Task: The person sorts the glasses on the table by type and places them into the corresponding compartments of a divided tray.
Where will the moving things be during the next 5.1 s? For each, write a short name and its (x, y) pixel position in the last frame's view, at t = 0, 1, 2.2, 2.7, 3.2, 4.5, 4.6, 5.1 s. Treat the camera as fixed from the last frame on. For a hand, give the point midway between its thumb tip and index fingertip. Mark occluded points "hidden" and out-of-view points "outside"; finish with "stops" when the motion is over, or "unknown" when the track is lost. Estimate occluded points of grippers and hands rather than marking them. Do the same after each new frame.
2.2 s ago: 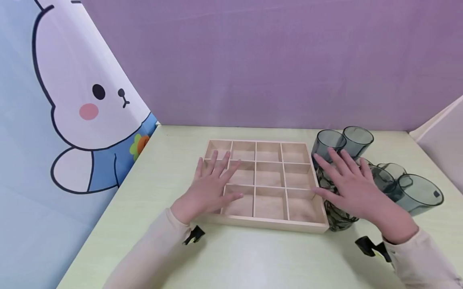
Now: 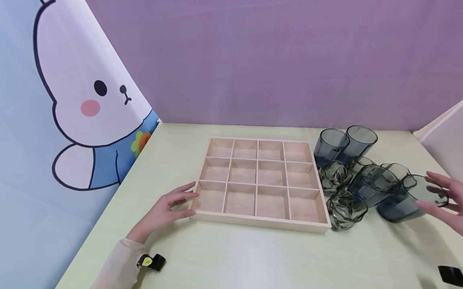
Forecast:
tall blue-gray glass: (410, 199) (411, 199) hidden hidden hidden (318, 140) (308, 141) (277, 148)

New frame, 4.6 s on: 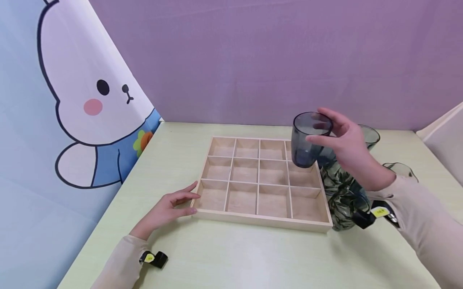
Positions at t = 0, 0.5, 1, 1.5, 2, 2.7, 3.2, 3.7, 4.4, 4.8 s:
tall blue-gray glass: (310, 140) (279, 147) (256, 148) (242, 146) (232, 137) (224, 139) (222, 141) stops
right hand: (311, 123) (279, 132) (254, 133) (239, 131) (230, 124) (222, 129) (219, 133) (218, 133) (232, 135) (241, 142)

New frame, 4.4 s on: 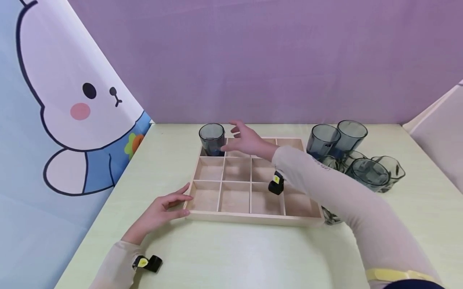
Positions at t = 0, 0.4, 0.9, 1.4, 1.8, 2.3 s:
right hand: (224, 134) (233, 141) (249, 149) (271, 154) (297, 152) (324, 147)

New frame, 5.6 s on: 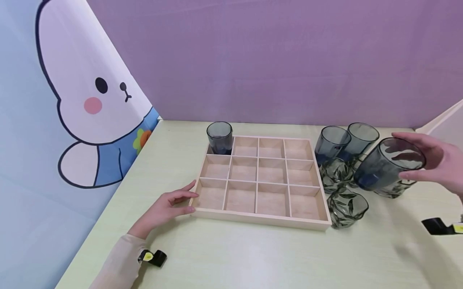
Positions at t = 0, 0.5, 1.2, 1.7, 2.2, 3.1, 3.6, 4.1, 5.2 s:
tall blue-gray glass: (389, 165) (373, 151) (342, 151) (319, 149) (302, 147) (274, 142) (259, 136) (252, 134) (247, 140)
right hand: (395, 156) (379, 142) (344, 140) (320, 137) (301, 135) (272, 129) (258, 125) (250, 125) (244, 132)

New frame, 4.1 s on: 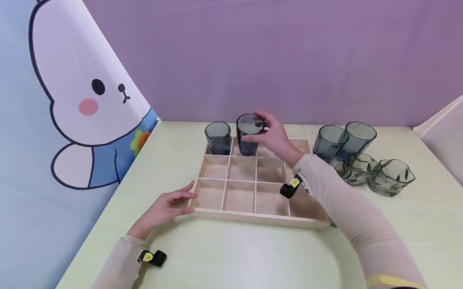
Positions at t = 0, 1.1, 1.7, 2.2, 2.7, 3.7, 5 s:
right hand: (248, 125) (242, 132) (245, 131) (260, 127) (284, 118) (338, 105) (358, 129)

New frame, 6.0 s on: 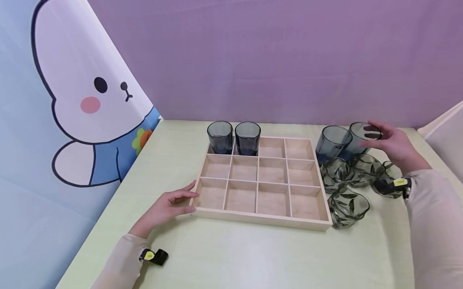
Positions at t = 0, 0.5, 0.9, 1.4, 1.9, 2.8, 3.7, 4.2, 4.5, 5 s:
tall blue-gray glass: (360, 140) (368, 133) (373, 124) (377, 114) (378, 106) (345, 109) (307, 122) (292, 129) (286, 132) (281, 133)
right hand: (363, 132) (373, 122) (378, 112) (386, 99) (387, 90) (350, 93) (309, 107) (293, 114) (286, 118) (280, 122)

